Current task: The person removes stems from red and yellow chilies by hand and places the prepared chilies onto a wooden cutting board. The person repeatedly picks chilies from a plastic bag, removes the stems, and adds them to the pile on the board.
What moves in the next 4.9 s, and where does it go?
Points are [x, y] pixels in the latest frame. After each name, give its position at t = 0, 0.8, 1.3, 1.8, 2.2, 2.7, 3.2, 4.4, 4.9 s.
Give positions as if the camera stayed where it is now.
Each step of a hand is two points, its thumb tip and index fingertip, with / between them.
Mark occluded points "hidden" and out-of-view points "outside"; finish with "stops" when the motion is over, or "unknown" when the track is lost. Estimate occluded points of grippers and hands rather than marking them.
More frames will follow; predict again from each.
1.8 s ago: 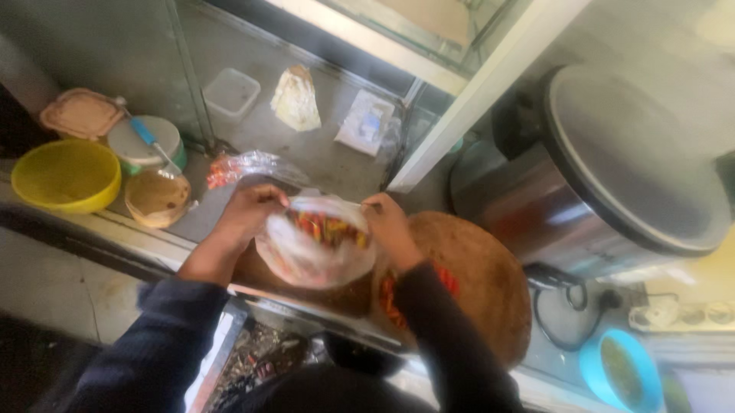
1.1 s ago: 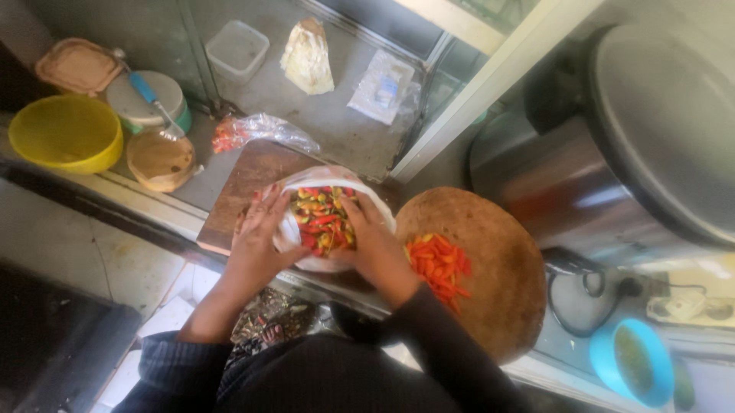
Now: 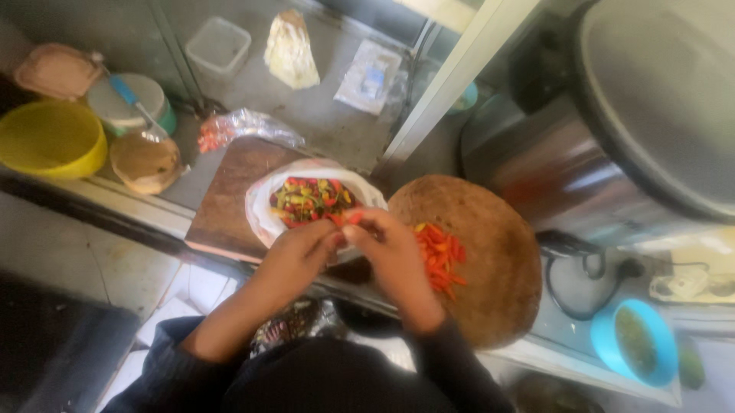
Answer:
yellow-orange chili: hidden hidden [340, 257] [346, 290] [347, 298] [385, 279] [423, 261] hidden hidden
left hand: [336, 239]/[337, 244] [301, 210]/[301, 205] [332, 265]/[335, 254] [336, 290]/[336, 306] [334, 300]/[327, 312] [340, 300]/[340, 295] [313, 309]/[320, 286] [341, 286]/[338, 292] [324, 251]/[321, 245]
right hand: [356, 236]/[352, 228] [418, 265]/[411, 252] [348, 269]/[350, 260] [356, 297]/[351, 288] [351, 284]/[345, 293] [351, 289]/[355, 283] [427, 247]/[414, 249] [366, 287]/[357, 283] [435, 261]/[431, 247]

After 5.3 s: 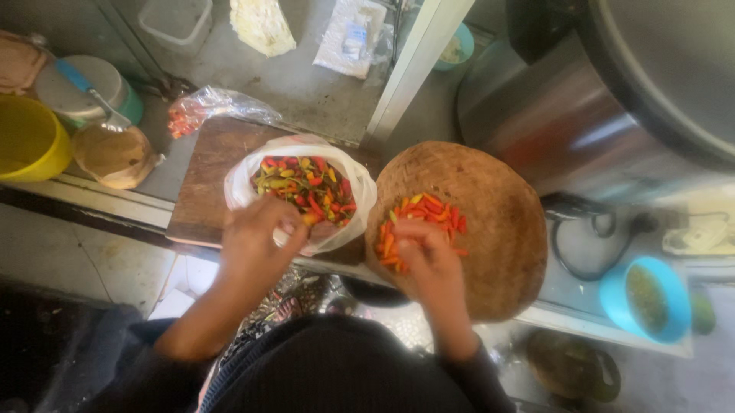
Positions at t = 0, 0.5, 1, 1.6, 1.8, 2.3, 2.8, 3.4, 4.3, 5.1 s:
yellow chili: hidden hidden hidden hidden [288, 186] [330, 250] [349, 268] hidden hidden hidden
left hand: [308, 228]/[305, 226] [276, 184]/[274, 175] [337, 246]/[334, 250] [289, 178]/[289, 168] [290, 195]/[285, 185] [331, 265]/[325, 225] [338, 276]/[340, 289] [329, 289]/[323, 286] [338, 243]/[341, 235] [323, 261]/[330, 247]
right hand: [403, 243]/[397, 231] [431, 242]/[429, 224] [370, 256]/[365, 233] [421, 242]/[415, 229] [414, 249]/[409, 235] [339, 264]/[334, 253] [360, 262]/[352, 257] [384, 250]/[384, 236] [361, 258]/[361, 235] [459, 235]/[461, 218]

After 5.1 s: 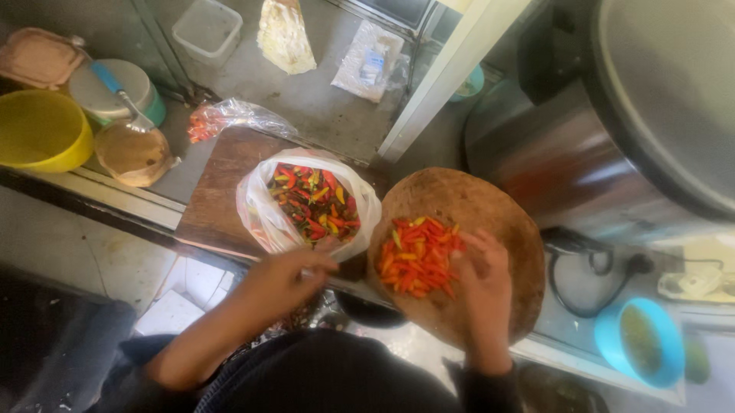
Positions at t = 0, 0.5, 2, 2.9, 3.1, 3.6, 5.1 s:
left hand: [322, 279]/[329, 265] [294, 201]/[294, 187] [323, 316]/[331, 331] [278, 329]/[282, 304] [296, 271]/[294, 268] [289, 217]/[288, 214] [344, 266]/[344, 271]
right hand: [456, 259]/[458, 243] [426, 266]/[422, 254] [353, 307]/[342, 316] [456, 264]/[453, 250] [436, 270]/[430, 261] [391, 293]/[389, 274] [382, 296]/[382, 267]

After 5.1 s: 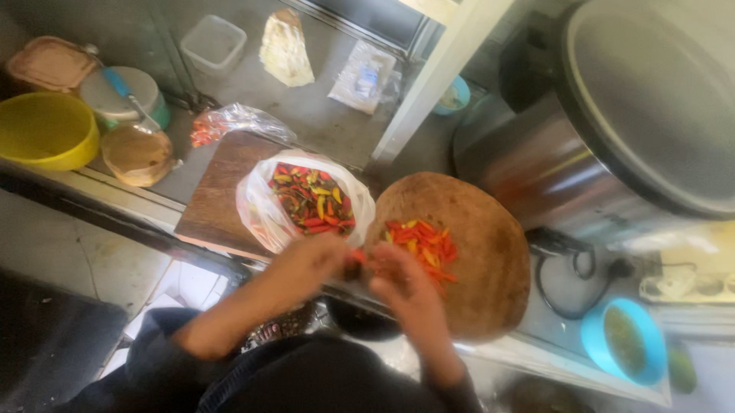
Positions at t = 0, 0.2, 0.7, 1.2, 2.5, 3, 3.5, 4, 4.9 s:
red chili: [357, 256] [362, 287] hidden hidden hidden hidden hidden hidden hidden
left hand: [342, 254]/[342, 259] [350, 284]/[343, 309] [339, 288]/[333, 292] [344, 301]/[349, 295] [351, 260]/[339, 263] [328, 305]/[330, 301] [315, 215]/[319, 202] [348, 274]/[354, 257] [321, 215]/[321, 210]
right hand: [378, 283]/[378, 257] [359, 293]/[353, 284] [358, 288]/[355, 282] [355, 292]/[357, 293] [369, 270]/[365, 262] [413, 257]/[413, 250] [406, 268]/[406, 260] [369, 269]/[364, 263] [407, 263]/[404, 252]

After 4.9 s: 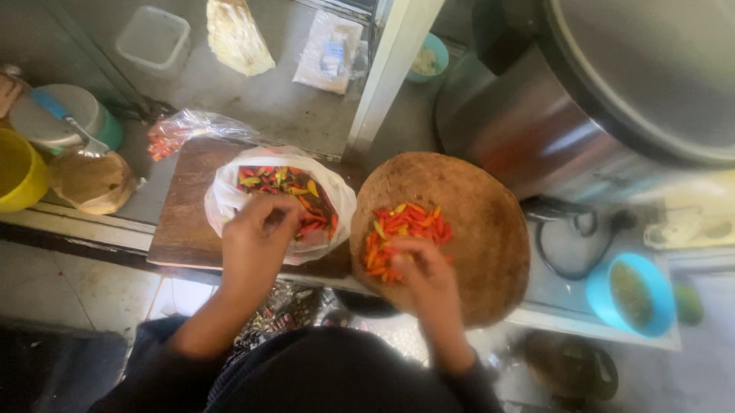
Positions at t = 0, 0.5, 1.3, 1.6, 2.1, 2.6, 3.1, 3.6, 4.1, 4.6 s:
left hand: [297, 222]/[297, 216] [320, 279]/[327, 289] [285, 212]/[285, 202] [350, 290]/[344, 281] [282, 203]/[280, 199] [297, 218]/[286, 223] [340, 285]/[332, 304] [305, 268]/[306, 264] [315, 244]/[322, 247] [340, 299]/[344, 312]
right hand: [396, 261]/[392, 249] [358, 271]/[349, 268] [401, 277]/[396, 266] [367, 279]/[363, 268] [426, 259]/[424, 245] [396, 272]/[391, 260] [348, 281]/[346, 270] [419, 247]/[424, 237] [380, 276]/[384, 254] [369, 271]/[358, 282]

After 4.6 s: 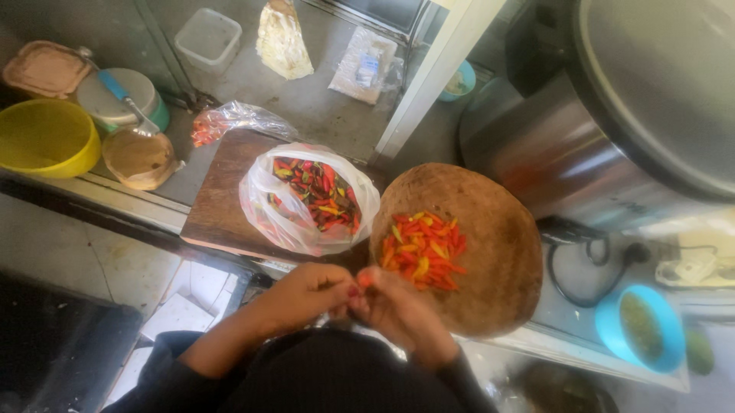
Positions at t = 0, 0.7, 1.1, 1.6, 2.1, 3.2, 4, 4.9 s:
left hand: [353, 291]/[354, 305] [324, 208]/[324, 202] [351, 257]/[350, 260] [325, 289]/[321, 283] [319, 205]/[319, 202] [358, 273]/[355, 267] [323, 189]/[327, 181] [285, 190]/[284, 170]
right hand: [382, 267]/[370, 277] [461, 261]/[456, 246] [363, 273]/[360, 253] [442, 243]/[448, 227] [432, 265]/[433, 252] [373, 276]/[371, 267] [425, 260]/[427, 247] [435, 255]/[437, 241]

